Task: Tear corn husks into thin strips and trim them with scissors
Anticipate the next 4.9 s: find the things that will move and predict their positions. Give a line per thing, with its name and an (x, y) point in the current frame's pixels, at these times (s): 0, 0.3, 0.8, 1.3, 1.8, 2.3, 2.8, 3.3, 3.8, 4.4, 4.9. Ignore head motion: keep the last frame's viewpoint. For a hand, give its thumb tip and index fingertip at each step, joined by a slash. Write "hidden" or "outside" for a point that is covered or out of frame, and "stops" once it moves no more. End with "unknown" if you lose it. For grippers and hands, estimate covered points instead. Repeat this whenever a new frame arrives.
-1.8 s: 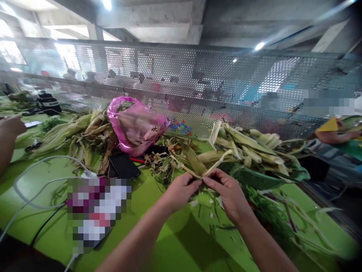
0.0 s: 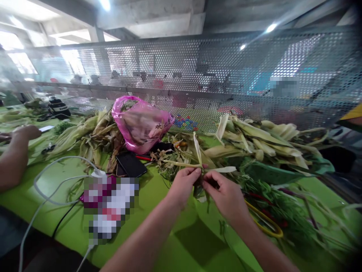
bunch of thin corn husk strips: (201, 167) (199, 167) (199, 167) (198, 167) (197, 168) (205, 173) (206, 172) (213, 175) (214, 182) (205, 173) (208, 174)
left hand: (206, 169)/(208, 169) (203, 166)/(205, 169) (201, 164)/(203, 166) (205, 170)/(202, 165) (201, 166)/(196, 163) (210, 173)/(204, 176) (210, 175)/(207, 175) (218, 183)/(219, 185) (225, 186)/(230, 193) (206, 180)/(210, 177) (214, 179)/(211, 183)
right hand: (202, 179)/(203, 183) (204, 179)/(206, 182) (201, 180)/(203, 183) (202, 180)/(204, 186) (202, 177)/(199, 182) (214, 170)/(215, 170) (215, 169)/(220, 180) (213, 172)/(215, 175) (247, 159)/(247, 160) (216, 176)/(216, 173) (232, 165)/(225, 157)

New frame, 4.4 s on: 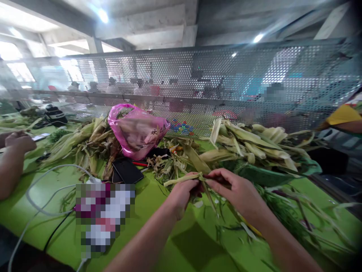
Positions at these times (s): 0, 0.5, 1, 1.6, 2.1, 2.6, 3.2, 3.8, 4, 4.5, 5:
bunch of thin corn husk strips: (199, 178) (202, 178) (185, 168) (176, 162) (181, 161) (199, 175) (199, 174) (202, 174) (199, 169) (182, 169) (172, 165)
left hand: (200, 184)/(204, 181) (207, 183)/(205, 187) (191, 169)/(190, 174) (181, 160)/(177, 166) (186, 165)/(186, 172) (202, 183)/(200, 189) (201, 181)/(201, 185) (200, 181)/(195, 182) (200, 178)/(196, 180) (195, 171)/(196, 175) (179, 160)/(182, 168)
right hand: (209, 179)/(210, 177) (223, 169)/(217, 161) (216, 169)/(213, 170) (201, 184)/(199, 183) (208, 177)/(206, 173) (203, 180)/(202, 176) (203, 178)/(205, 175) (216, 171)/(216, 167) (203, 177)/(203, 174) (199, 183)/(198, 181) (199, 189)/(200, 192)

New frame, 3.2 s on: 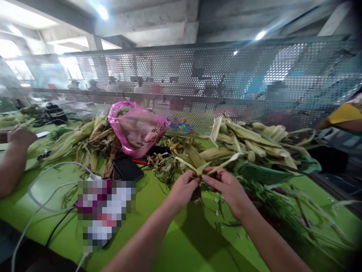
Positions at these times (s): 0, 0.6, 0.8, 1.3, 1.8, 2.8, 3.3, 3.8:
bunch of thin corn husk strips: (199, 172) (203, 172) (199, 167) (182, 167) (173, 163) (183, 167) (181, 168) (180, 165)
yellow-handled scissors: (246, 213) (246, 213) (246, 213) (246, 213) (246, 213) (246, 213) (234, 210) (232, 211)
left hand: (201, 179)/(201, 183) (200, 178)/(195, 179) (200, 176)/(196, 177) (195, 169)/(196, 172) (179, 158)/(182, 166) (200, 169)/(197, 175) (201, 173)/(200, 176) (195, 168)/(196, 172)
right hand: (203, 176)/(205, 173) (216, 168)/(216, 164) (203, 174)/(203, 172) (199, 181)/(198, 179) (199, 186)/(200, 190) (221, 177)/(217, 179) (253, 223)/(241, 204) (249, 214)/(241, 198)

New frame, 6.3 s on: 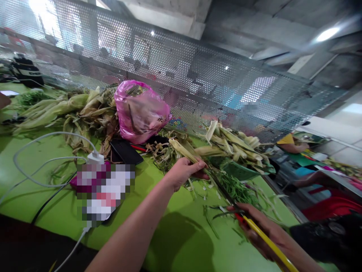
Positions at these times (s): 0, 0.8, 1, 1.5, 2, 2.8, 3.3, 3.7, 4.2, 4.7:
bunch of thin corn husk strips: (189, 156) (190, 156) (190, 156) (186, 154) (188, 155) (192, 160) (185, 154) (179, 152) (175, 148) (178, 151)
yellow-handled scissors: (243, 217) (241, 216) (240, 216) (241, 206) (230, 203) (240, 204) (253, 206) stops
left hand: (210, 163)/(206, 167) (206, 164)/(205, 167) (206, 164)/(205, 168) (202, 159)/(203, 163) (206, 161)/(204, 165) (210, 165)/(208, 167) (198, 155)/(197, 157) (196, 155)/(196, 157) (191, 148)/(188, 156) (194, 152)/(187, 162)

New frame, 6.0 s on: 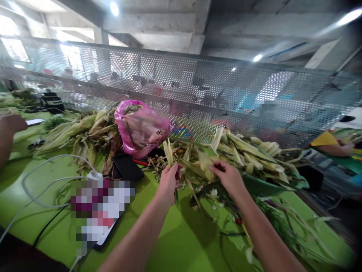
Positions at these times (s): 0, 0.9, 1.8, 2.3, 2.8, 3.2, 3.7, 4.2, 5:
bunch of thin corn husk strips: (170, 159) (185, 164) (177, 159) (189, 165) (197, 169) (175, 155) (169, 155) (186, 168) (213, 185)
wide corn husk leaf: (206, 166) (198, 171) (199, 176) (198, 167) (207, 164) (205, 173) (303, 185) (289, 199) (253, 221)
left hand: (180, 161)/(182, 168) (199, 179)/(195, 176) (193, 173)/(187, 170) (196, 181)/(195, 179) (195, 183)/(197, 180) (188, 165)/(184, 167) (181, 165)/(175, 164) (196, 172)/(199, 178) (222, 197)/(226, 204)
right hand: (209, 167)/(210, 166) (201, 177)/(200, 177) (202, 177)/(204, 177) (197, 183)/(199, 180) (199, 183)/(199, 184) (212, 177)/(214, 179) (285, 184)/(286, 187) (241, 189)/(238, 186) (237, 191)/(229, 183)

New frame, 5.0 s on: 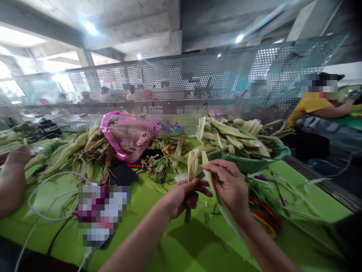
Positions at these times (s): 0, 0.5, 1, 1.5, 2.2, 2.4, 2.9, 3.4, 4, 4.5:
bunch of thin corn husk strips: (192, 171) (193, 171) (209, 184) (216, 185) (205, 180) (204, 180) (204, 178) (210, 173) (216, 170) (219, 171)
left hand: (199, 180)/(205, 185) (200, 180)/(201, 188) (212, 195)/(211, 206) (213, 198)/(213, 204) (207, 186)/(212, 190) (207, 185)/(213, 189) (205, 184)/(212, 188) (202, 184)/(206, 197) (201, 181)/(201, 195) (202, 185)/(201, 195)
right hand: (211, 171)/(202, 166) (203, 172)/(202, 162) (204, 173)/(200, 173) (217, 163)/(212, 176) (217, 163)/(203, 159) (215, 164)/(201, 159) (216, 164)/(203, 158) (208, 168)/(205, 172) (220, 161)/(216, 165) (224, 160)/(219, 163)

